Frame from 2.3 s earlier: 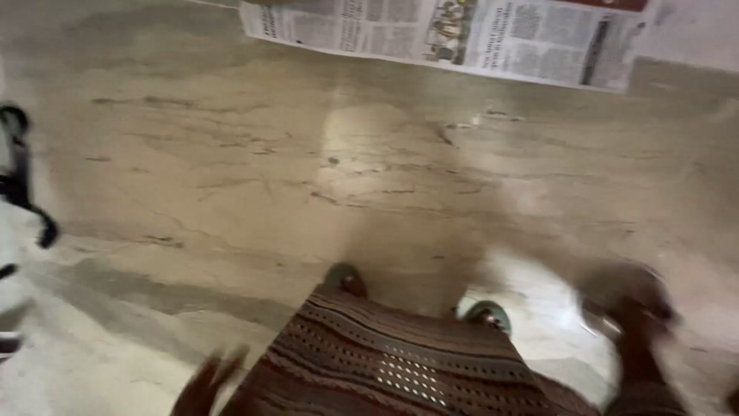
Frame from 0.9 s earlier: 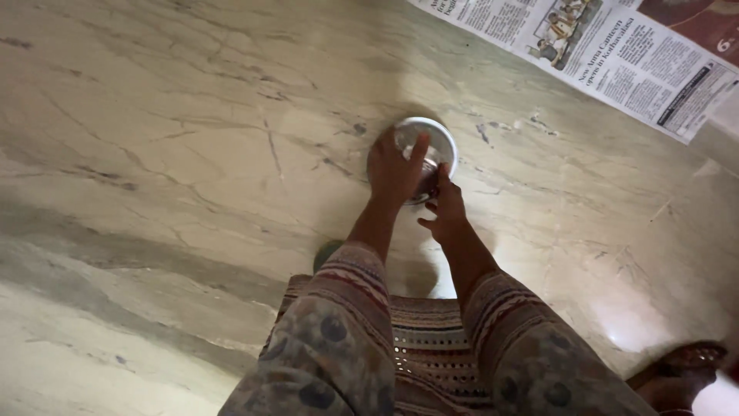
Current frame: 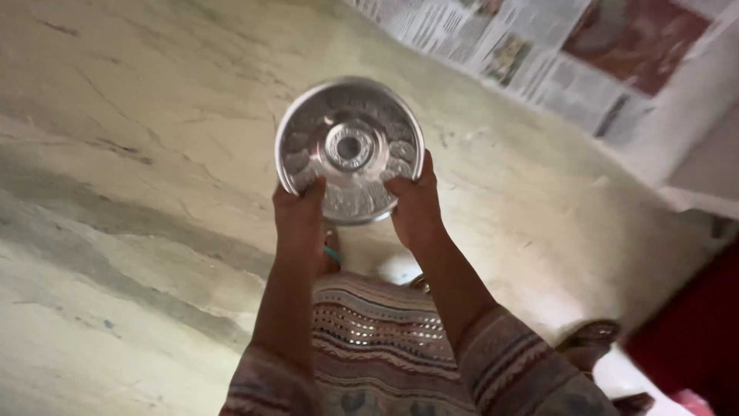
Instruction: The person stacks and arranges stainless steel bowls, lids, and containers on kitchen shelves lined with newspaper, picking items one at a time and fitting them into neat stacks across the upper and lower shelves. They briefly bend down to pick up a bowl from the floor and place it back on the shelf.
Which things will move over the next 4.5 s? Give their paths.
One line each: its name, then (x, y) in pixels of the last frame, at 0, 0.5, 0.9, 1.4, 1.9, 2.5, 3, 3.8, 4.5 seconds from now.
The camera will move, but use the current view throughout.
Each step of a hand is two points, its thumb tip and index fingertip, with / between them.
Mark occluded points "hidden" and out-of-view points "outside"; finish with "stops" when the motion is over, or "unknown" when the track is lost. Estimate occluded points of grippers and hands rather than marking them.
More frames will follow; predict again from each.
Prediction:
embossed steel bowl: (349, 150) outside hidden hidden hidden hidden hidden hidden hidden
left hand: (324, 182)/(307, 158) (278, 383)/(257, 300) unknown
right hand: (391, 183)/(410, 145) (419, 354)/(424, 278) unknown

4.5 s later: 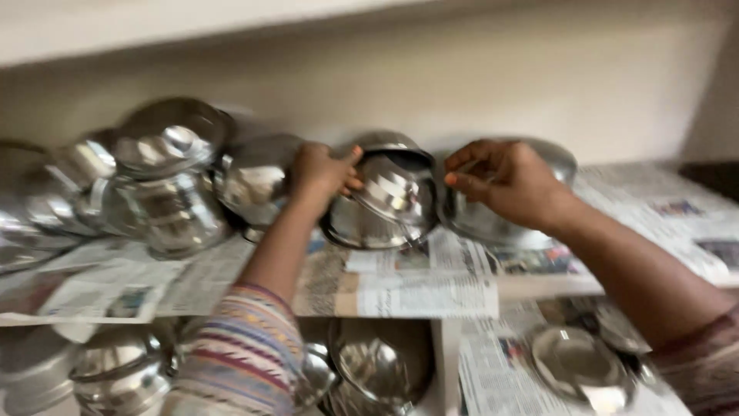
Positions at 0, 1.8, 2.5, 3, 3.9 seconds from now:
embossed steel bowl: (385, 150) (407, 179) stops
shallow round steel container: (624, 329) (584, 365) (333, 138) (350, 159) hidden
left hand: (361, 150)/(347, 165) outside/(505, 316) (289, 184)/(282, 149) (313, 194)/(318, 163) (335, 206)/(339, 175)
right hand: (455, 185)/(453, 175) (668, 360)/(661, 296) (354, 167)/(342, 126) (352, 181)/(338, 128) (615, 395)/(602, 368)

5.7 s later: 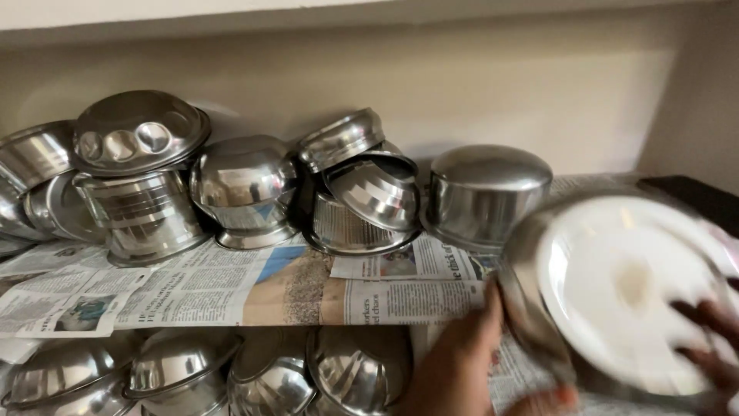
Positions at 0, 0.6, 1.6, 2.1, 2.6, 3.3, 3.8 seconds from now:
flat round steel lid: (624, 295) (456, 120) (467, 139) (469, 141) (469, 136) stops
left hand: (548, 373)/(499, 278) (473, 152)/(403, 102) (459, 163)/(420, 127) (452, 161)/(424, 134) (458, 156)/(430, 147) (459, 158)/(433, 156) (474, 175)/(444, 147)
right hand: (629, 309)/(627, 247) (501, 143)/(480, 96) (502, 163)/(480, 124) (502, 162)/(483, 127) (501, 141)/(483, 123) (508, 123)/(492, 116) (514, 118)/(497, 107)

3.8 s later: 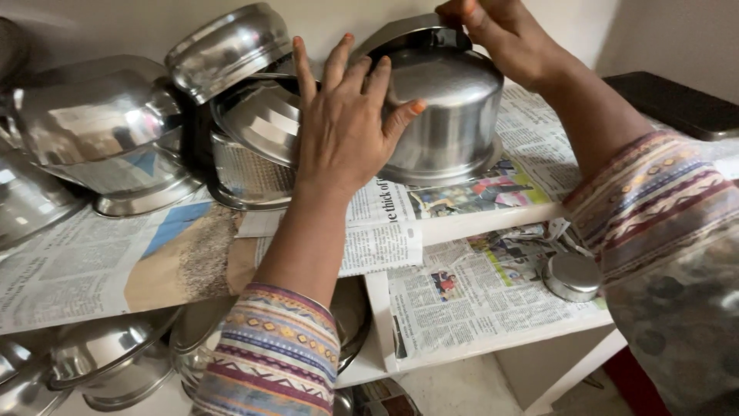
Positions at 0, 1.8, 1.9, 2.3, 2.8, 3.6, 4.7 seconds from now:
flat round steel lid: (413, 35) (414, 7) (414, 7) (414, 7) hidden hidden hidden
small round steel tin: (573, 276) hidden hidden (391, 208) (286, 68) (353, 18) (370, 9)
left hand: (422, 102)/(381, 64) (373, 71)/(353, 29) (366, 133)/(346, 85) (430, 396)/(277, 216) (347, 127)/(158, 11) (393, 53)/outside (339, 56)/outside

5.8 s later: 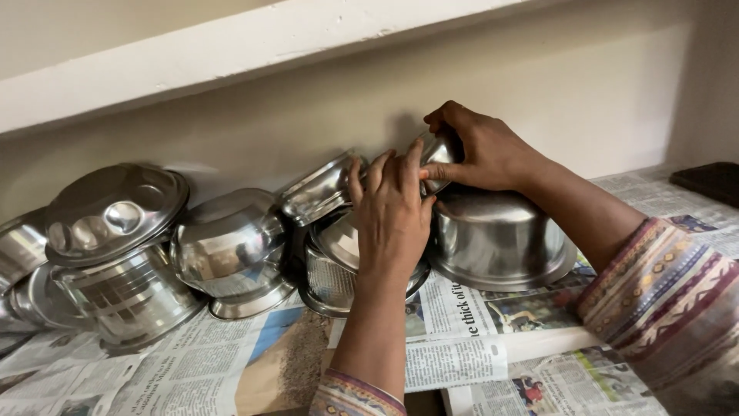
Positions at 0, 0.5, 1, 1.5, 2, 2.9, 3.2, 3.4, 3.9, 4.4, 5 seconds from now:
small round steel tin: (436, 159) (429, 160) (426, 154) (423, 154) (422, 156) (420, 157) (416, 155) (414, 157) (419, 155) (420, 157) hidden
left hand: (434, 199)/(414, 140) (418, 195)/(403, 153) (410, 186)/(401, 154) (400, 190)/(399, 156) (402, 195)/(398, 159) (406, 193)/(404, 175) (424, 192)/(421, 180) (425, 194)/(423, 180) (426, 192)/(426, 184) (427, 190)/(428, 180) (300, 373)/(273, 358)
right hand: (423, 180)/(435, 119) (426, 154)/(427, 122) (426, 146)/(430, 121) (424, 141)/(434, 122) (426, 143)/(438, 128) (428, 142)/(441, 126) (426, 144)/(442, 127) (425, 140)/(444, 123) (426, 144)/(438, 129) (431, 136)/(437, 129) (542, 206)/(528, 194)

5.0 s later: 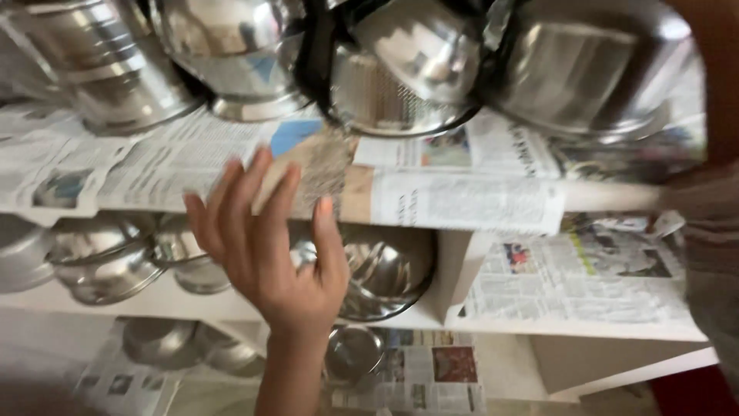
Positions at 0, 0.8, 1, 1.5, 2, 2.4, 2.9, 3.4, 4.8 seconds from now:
plain steel mixing bowl: (381, 263) (356, 263) (364, 263) (275, 276) (237, 275) (229, 252) (222, 226) (213, 233) (201, 233)
left hand: (327, 195)/(299, 169) (343, 286)/(344, 277) (361, 281)/(361, 275) (256, 306)/(262, 297) (198, 318)/(209, 311) (188, 291)/(196, 275) (183, 244)/(194, 246) (178, 246)/(186, 249) (193, 269)/(211, 269)
right hand: (662, 70)/(645, 53) (387, 309)/(364, 315) (404, 309)/(390, 309) (376, 275)/(368, 265) (341, 255)/(340, 250) (330, 242)/(328, 238) (309, 220)/(307, 214) (292, 216)/(300, 215) (357, 322)/(360, 319)

